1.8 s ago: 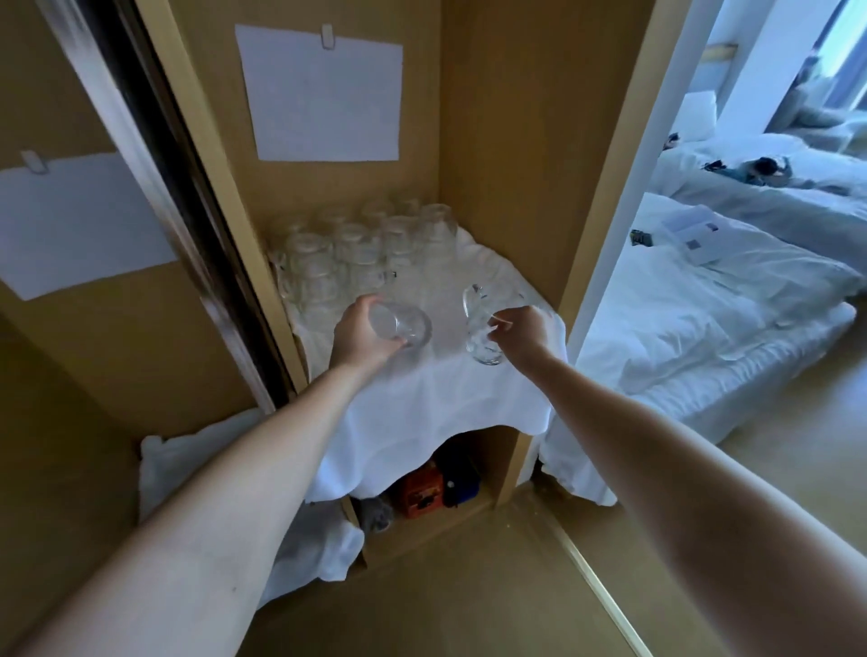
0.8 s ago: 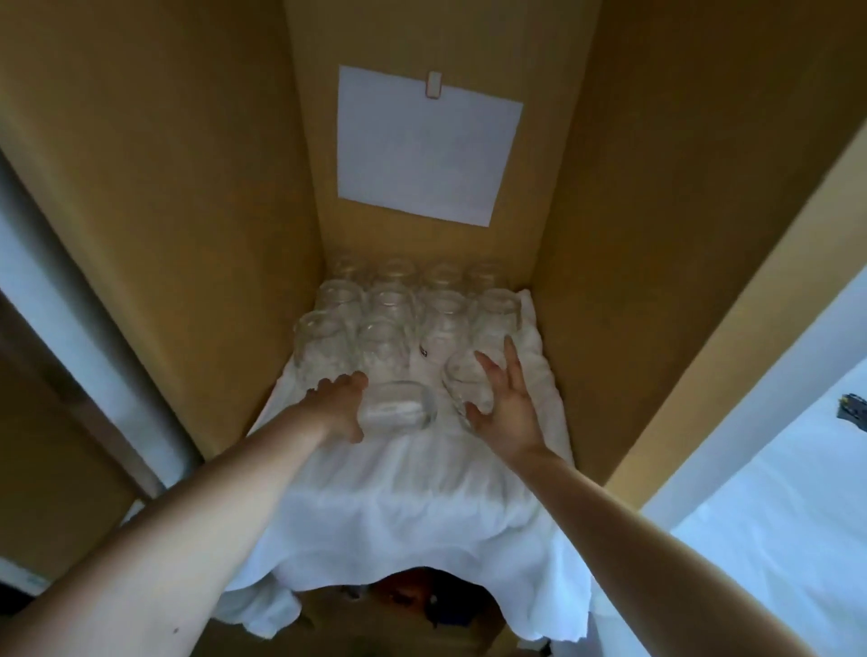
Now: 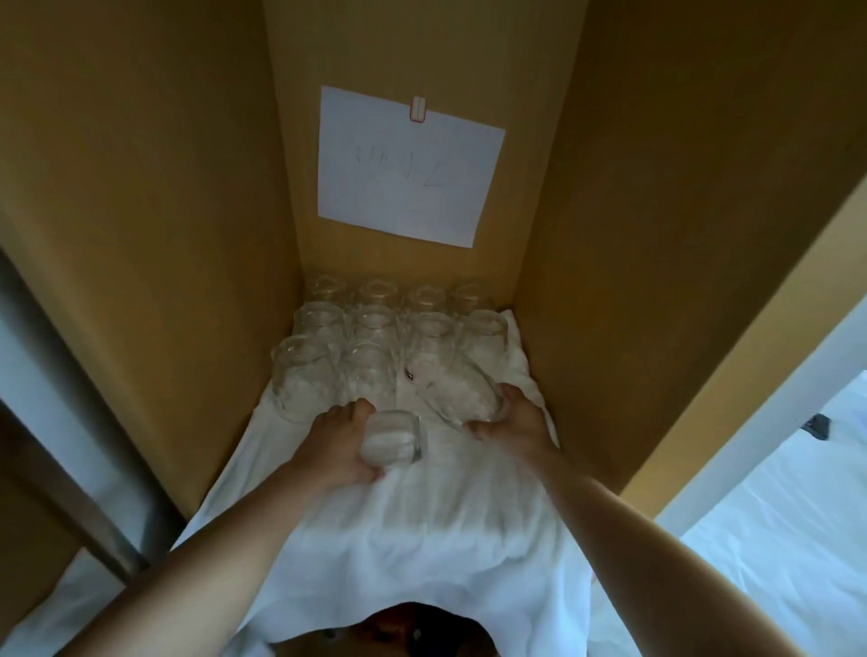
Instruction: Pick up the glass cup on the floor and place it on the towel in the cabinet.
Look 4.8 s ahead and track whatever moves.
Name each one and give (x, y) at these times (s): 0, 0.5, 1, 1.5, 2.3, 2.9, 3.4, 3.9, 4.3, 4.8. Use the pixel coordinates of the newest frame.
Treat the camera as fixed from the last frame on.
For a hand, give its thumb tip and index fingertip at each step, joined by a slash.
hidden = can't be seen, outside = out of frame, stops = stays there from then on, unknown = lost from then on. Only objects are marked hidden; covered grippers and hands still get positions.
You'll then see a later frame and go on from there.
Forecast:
clear glass mug: (454, 389) (446, 410) (441, 407) (440, 399) (435, 382) stops
clear drinking glass: (387, 438) (389, 440) (388, 442) (390, 439) (390, 438) (387, 441) (450, 426) (514, 367) (490, 369) (489, 366)
left hand: (387, 471)/(374, 410) (387, 472)/(374, 410) (386, 472)/(374, 411) (387, 470)/(374, 410) (384, 469)/(374, 409) (386, 473)/(373, 411) (452, 469)/(414, 412) (438, 412)/(430, 354) (419, 430)/(443, 383) (438, 430)/(449, 374)
right hand: (467, 423)/(494, 388) (455, 419)/(445, 360) (427, 400)/(440, 349) (439, 409)/(436, 357) (421, 415)/(460, 368) (434, 426)/(460, 394) (439, 441)/(474, 409) (485, 377)/(530, 359) (473, 376)/(510, 351) (471, 384)/(523, 360)

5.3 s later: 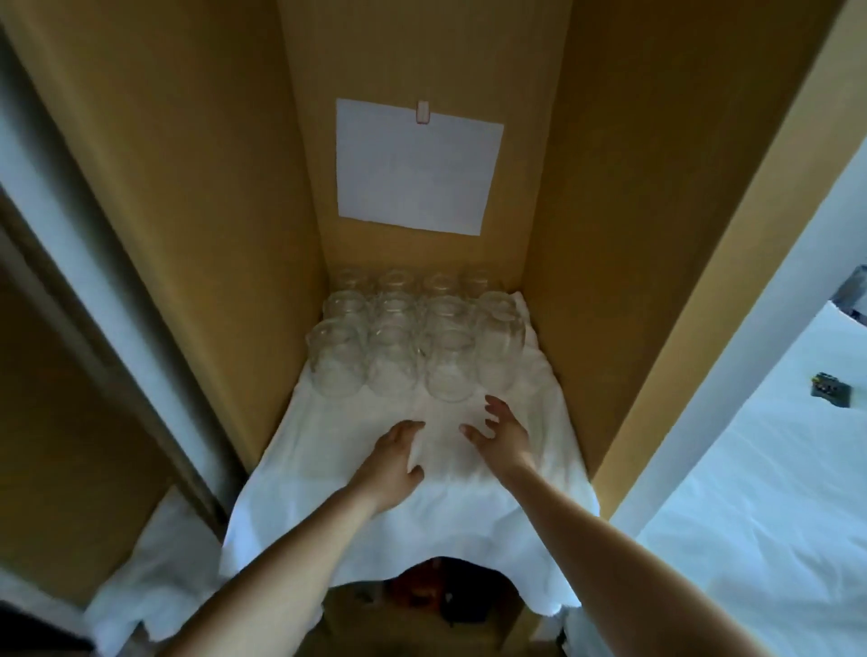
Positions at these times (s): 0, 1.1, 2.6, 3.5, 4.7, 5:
tall clear glass tumbler: hidden hidden (158, 464) (177, 493) outside outside
tall clear glass tumbler: hidden hidden (217, 479) (250, 505) (83, 577) (12, 625)
left hand: (421, 460)/(418, 415) outside (153, 491)/(162, 472) (174, 496)/(180, 501) outside outside
right hand: (459, 426)/(485, 398) outside/(13, 656) (201, 492)/(225, 484) (243, 509)/(244, 512) (85, 577)/(90, 570) (25, 635)/(15, 629)

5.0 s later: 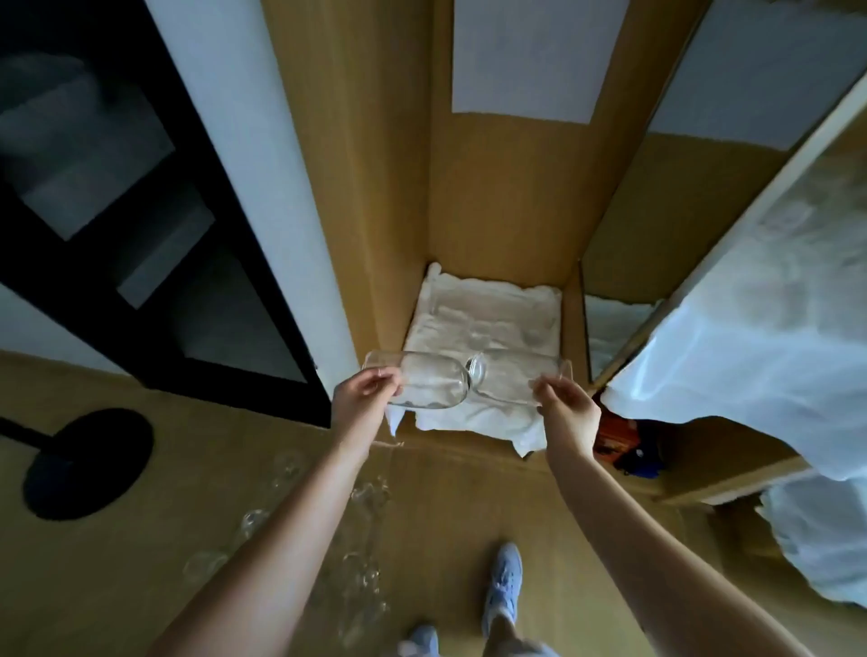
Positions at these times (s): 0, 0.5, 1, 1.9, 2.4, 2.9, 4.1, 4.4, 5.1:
tall clear glass tumbler: (417, 379) (750, 356) outside (847, 211) (802, 230) (785, 228) (774, 227) (772, 232) (777, 223)
tall clear glass tumbler: (519, 378) outside outside outside outside (863, 233) (855, 231) (838, 233) (849, 228)
left hand: (395, 379)/(400, 375) (679, 349)/(697, 346) outside (827, 243)/(794, 248) (752, 270)/(775, 260) (762, 263)/(736, 256) (777, 267)/(716, 245) (769, 269)/(711, 243) (767, 266)/(713, 241)
right hand: (536, 386)/(535, 380) outside outside (853, 295)/outside (835, 288)/(859, 278) (842, 278)/(840, 260) (794, 266)/(815, 264) (784, 270)/(820, 260) (789, 263)/(833, 263)

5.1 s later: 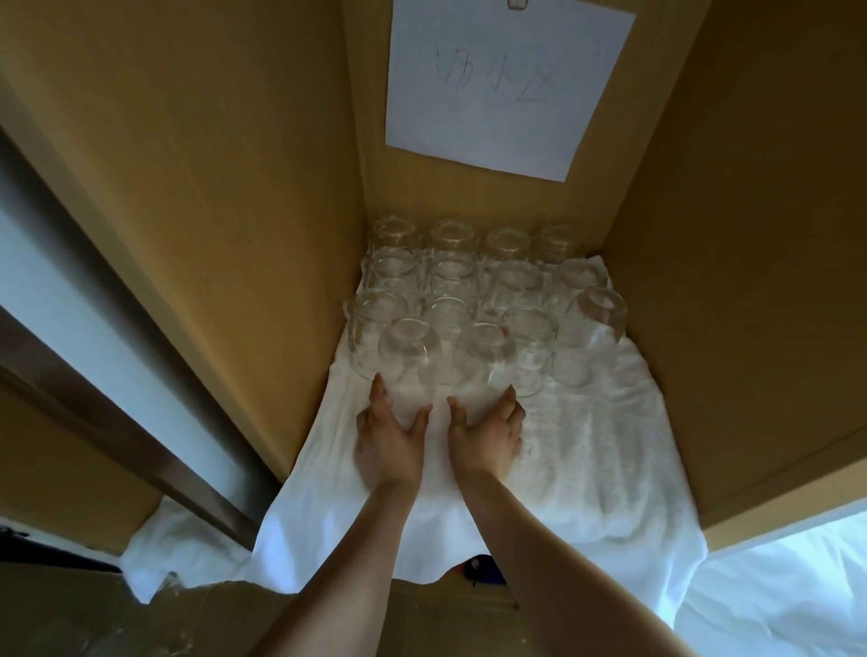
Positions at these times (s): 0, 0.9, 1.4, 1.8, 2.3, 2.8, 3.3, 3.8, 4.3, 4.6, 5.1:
slim clear drinking glass: hidden hidden hidden hidden (268, 444) (268, 444) (268, 444) (279, 455) (261, 451) (228, 443) (69, 541)
tall clear glass tumbler: hidden hidden hidden hidden (337, 433) (337, 433) (337, 433) (337, 433) (297, 445) (262, 441) (126, 534)
left hand: (428, 403)/(372, 376) (445, 463)/(374, 427) (377, 579)/(368, 548) outside outside (53, 491)/(64, 464) (224, 426)/(238, 394) (255, 457)/(277, 426) (239, 452)/(254, 422) (202, 453)/(210, 415) (23, 592)/(23, 532)
right hand: (455, 396)/(514, 385) (488, 449)/(516, 412) (424, 547)/(410, 535) outside/(136, 653) (91, 644)/(121, 594) (102, 461)/(129, 432) (276, 411)/(305, 400) (311, 432)/(331, 423) (291, 439)/(290, 447) (252, 441)/(253, 443) (116, 546)/(122, 551)

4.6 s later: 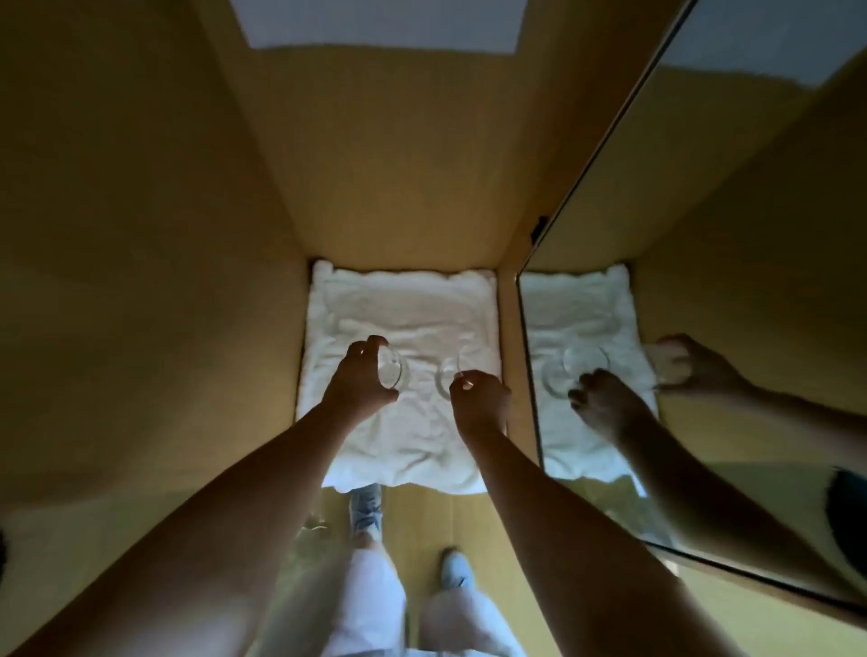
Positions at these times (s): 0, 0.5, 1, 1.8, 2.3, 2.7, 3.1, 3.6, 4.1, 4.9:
slim clear drinking glass: (386, 367) (297, 512) (349, 634) outside outside (811, 392) (796, 382) (837, 370) outside outside
tall clear glass tumbler: (462, 374) (415, 523) outside outside outside outside outside outside outside outside
left hand: (397, 394)/(386, 345) (336, 606)/(289, 536) outside outside outside outside/(858, 388) outside outside outside outside
right hand: (463, 378)/(455, 378) (428, 546)/(425, 545) outside outside outside outside outside outside outside outside

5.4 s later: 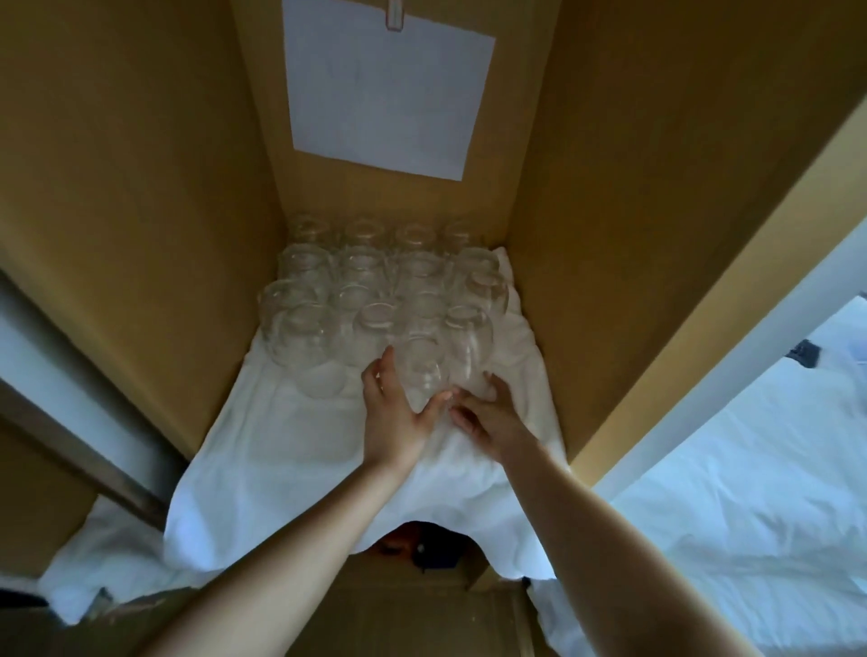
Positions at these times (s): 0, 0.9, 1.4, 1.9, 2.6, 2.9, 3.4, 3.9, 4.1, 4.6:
slim clear drinking glass: (421, 371) (424, 375) (434, 357) (430, 359) (424, 360) stops
tall clear glass tumbler: (469, 350) (481, 360) (497, 357) (494, 360) (482, 355) (484, 359) (482, 352) (481, 359) stops
left hand: (450, 389)/(386, 345) (437, 415)/(390, 386) (447, 396)/(406, 374) (440, 398)/(408, 383) (438, 396)/(402, 393) (430, 398)/(400, 393) (435, 390)/(394, 407) (418, 401)/(389, 404) (399, 416)/(380, 418) (329, 395)/(280, 384)
right hand: (450, 393)/(477, 373) (456, 390)/(495, 389) (463, 383)/(496, 396) (464, 390)/(504, 389) (451, 388)/(492, 389) (449, 392)/(492, 394) (449, 388)/(492, 389) (462, 399)/(521, 372) (469, 411)/(504, 393) (376, 401)/(383, 410)

